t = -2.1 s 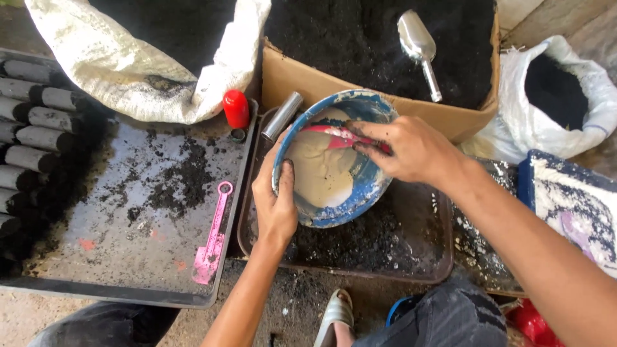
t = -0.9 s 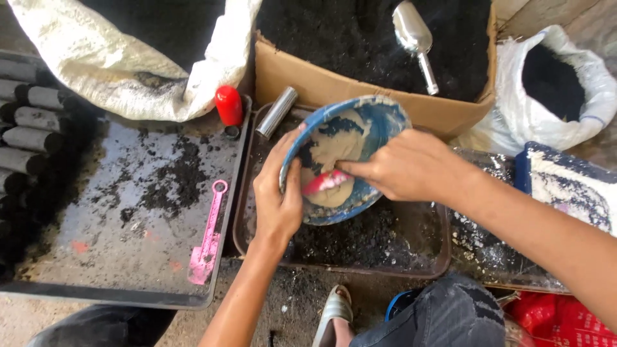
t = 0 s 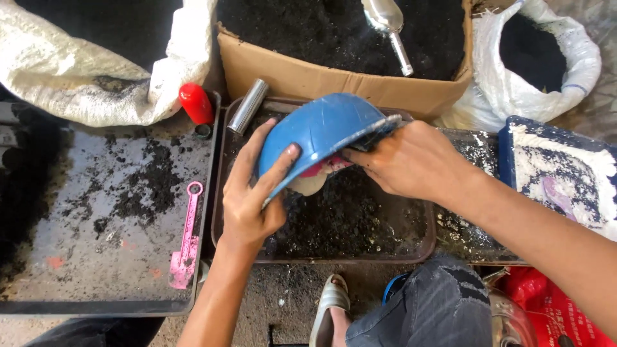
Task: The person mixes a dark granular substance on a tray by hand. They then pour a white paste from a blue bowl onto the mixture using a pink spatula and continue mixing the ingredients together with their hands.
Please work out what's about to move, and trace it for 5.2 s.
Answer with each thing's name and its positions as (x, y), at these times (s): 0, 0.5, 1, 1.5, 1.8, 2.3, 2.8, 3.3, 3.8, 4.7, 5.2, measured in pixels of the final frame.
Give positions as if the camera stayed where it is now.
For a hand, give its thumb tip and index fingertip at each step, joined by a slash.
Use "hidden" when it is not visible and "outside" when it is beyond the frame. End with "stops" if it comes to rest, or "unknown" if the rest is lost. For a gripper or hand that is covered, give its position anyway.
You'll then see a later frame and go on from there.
blue plastic bowl: (326, 143) (351, 149) (351, 131) (346, 132) (353, 131) (360, 134) (355, 132) (352, 115) (375, 119) (397, 110) (390, 123)
pink spatula spoon: (333, 164) (356, 169) (378, 123) (377, 126) (369, 131) (364, 148) (328, 154) (378, 131) (366, 149) (365, 147) (349, 162)
left hand: (277, 173)/(298, 149) (306, 177)/(331, 156) (297, 147)/(309, 114) (296, 146)/(298, 112) (305, 139)/(310, 105) (322, 144)/(326, 114) (315, 140)/(328, 113) (297, 115)/(318, 95) (331, 127)/(346, 108) (346, 114)/(365, 97) (329, 135)/(363, 123)
right hand: (366, 160)/(353, 153) (384, 169)/(377, 162) (407, 148)/(390, 133) (398, 151)/(391, 144) (389, 157)/(384, 147) (376, 162)/(370, 157) (353, 164)/(341, 156) (409, 158)/(395, 144) (374, 164)/(362, 153) (369, 158)/(356, 140) (381, 168)/(361, 152)

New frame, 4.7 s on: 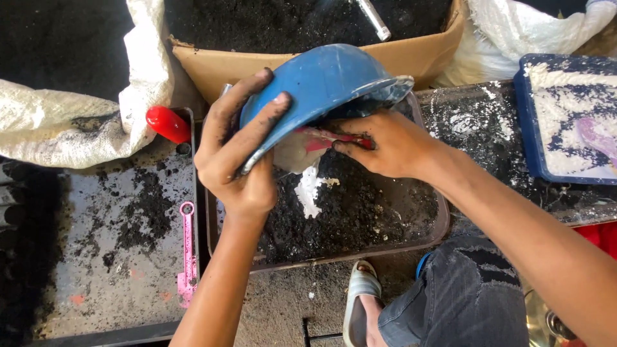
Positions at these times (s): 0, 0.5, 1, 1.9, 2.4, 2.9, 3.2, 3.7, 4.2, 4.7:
blue plastic bowl: (323, 102) (323, 118) (256, 68) (219, 91) (229, 84) (228, 81) (235, 88) (240, 85) (283, 97) (291, 103)
pink spatula spoon: (334, 139) (319, 159) (344, 171) (355, 123) (363, 123) (363, 113) (307, 149) (330, 108) (324, 133) (327, 147)
left hand: (265, 121)/(278, 97) (258, 146)/(287, 126) (174, 111)/(188, 72) (146, 139)/(157, 114) (155, 137)/(165, 110) (152, 129)/(130, 98) (168, 133)/(150, 104) (174, 142)/(158, 111) (213, 148)/(217, 110) (223, 148)/(232, 110)
right hand: (339, 150)/(323, 132) (356, 159)/(329, 145) (378, 173)/(353, 158) (409, 121)/(385, 109) (423, 115)/(392, 98) (412, 128)/(402, 102) (343, 160)/(335, 136) (364, 127)/(361, 103) (340, 153)/(339, 139) (328, 159)/(316, 145)

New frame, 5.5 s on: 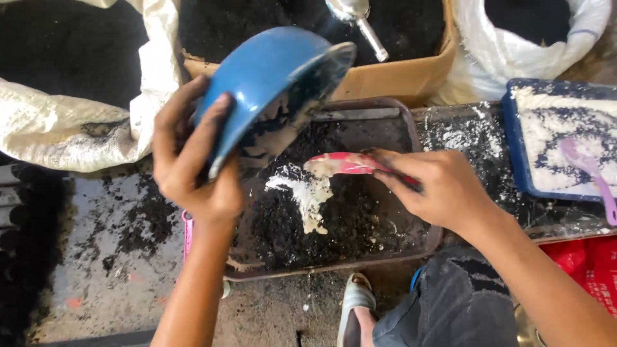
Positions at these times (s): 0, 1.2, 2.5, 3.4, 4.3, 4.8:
blue plastic bowl: (273, 96) (256, 109) (253, 109) (255, 119) (317, 89) (463, 98)
pink spatula spoon: (357, 164) (380, 134) (394, 117) (325, 137) (340, 122) (473, 148)
left hand: (221, 129)/(217, 98) (199, 139)/(182, 110) (194, 139)/(176, 111) (198, 147)/(198, 131) (232, 156)/(231, 142) (275, 193)/(260, 167)
right hand: (382, 178)/(376, 161) (430, 148)/(442, 143) (450, 130)/(432, 84) (361, 78)/(345, 106) (377, 106)/(377, 112) (507, 147)/(498, 143)

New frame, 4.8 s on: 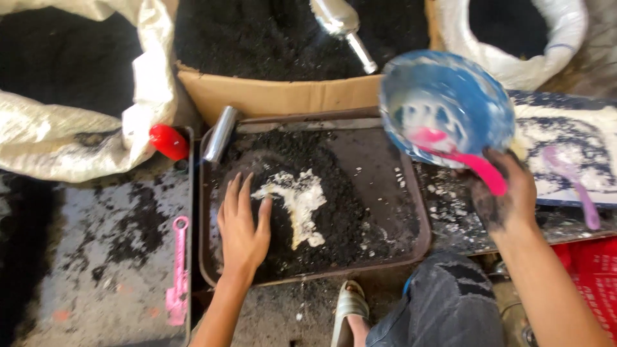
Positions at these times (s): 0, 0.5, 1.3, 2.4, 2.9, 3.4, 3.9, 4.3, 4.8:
blue plastic bowl: (446, 109) (463, 144) stops
pink spatula spoon: (456, 156) (467, 182) stops
left hand: (267, 201)/(252, 176) (268, 210)/(252, 183) (292, 196)/(281, 170) (311, 204)/(290, 173) (308, 200)/(295, 180) (297, 188)/(294, 184) (291, 185)/(289, 186) (311, 211)/(289, 179) (276, 164)/(267, 138)
right hand: (488, 155)/(479, 152) (498, 190)/(490, 186) (296, 248)/(298, 186) (302, 220)/(304, 191) (304, 216)/(312, 168) (307, 202)/(309, 190) (304, 184)/(312, 189) (312, 219)/(314, 179) (290, 177)/(296, 144)

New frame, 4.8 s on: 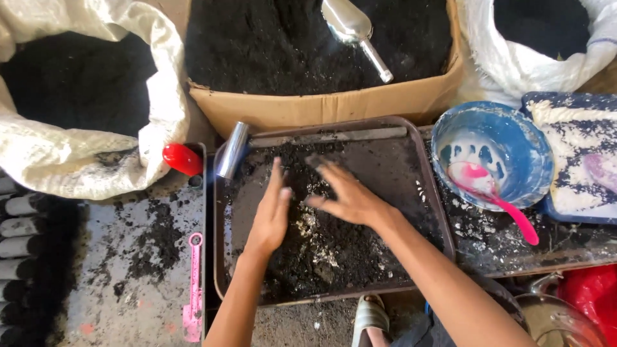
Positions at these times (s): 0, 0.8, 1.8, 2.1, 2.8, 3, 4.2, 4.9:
left hand: (286, 187)/(278, 158) (297, 208)/(286, 181) (299, 224)/(287, 200) (302, 223)/(288, 201) (301, 224)/(286, 201) (302, 224)/(290, 200) (308, 225)/(300, 237) (294, 235)/(283, 242)
right hand: (301, 201)/(308, 162) (305, 223)/(303, 200) (323, 260)/(315, 212) (344, 228)/(347, 208) (355, 227)/(358, 193) (340, 235)/(357, 193) (331, 216)/(332, 219) (338, 215)/(341, 223)

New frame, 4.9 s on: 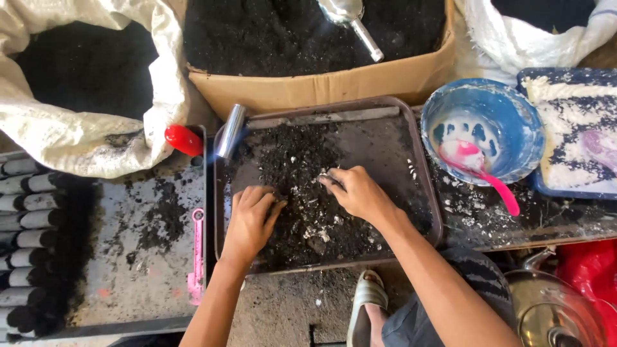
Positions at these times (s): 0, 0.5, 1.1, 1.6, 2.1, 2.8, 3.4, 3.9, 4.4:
pile of dark granular mixture: (305, 198) (312, 199) (308, 195) (308, 193) (299, 186) (304, 187) stops
left hand: (285, 205)/(275, 211) (302, 226)/(294, 190) (315, 232)/(304, 177) (296, 199)/(304, 178) (298, 190)/(294, 168) (299, 186)/(290, 182) (296, 157)/(296, 144) (302, 171)/(299, 175) (290, 162)/(296, 166)
right hand: (325, 186)/(329, 195) (330, 240)/(342, 178) (318, 221)/(310, 176) (317, 205)/(317, 179) (312, 182)/(304, 164) (335, 204)/(327, 165) (296, 163)/(299, 144) (307, 188)/(315, 172) (303, 172)/(312, 177)

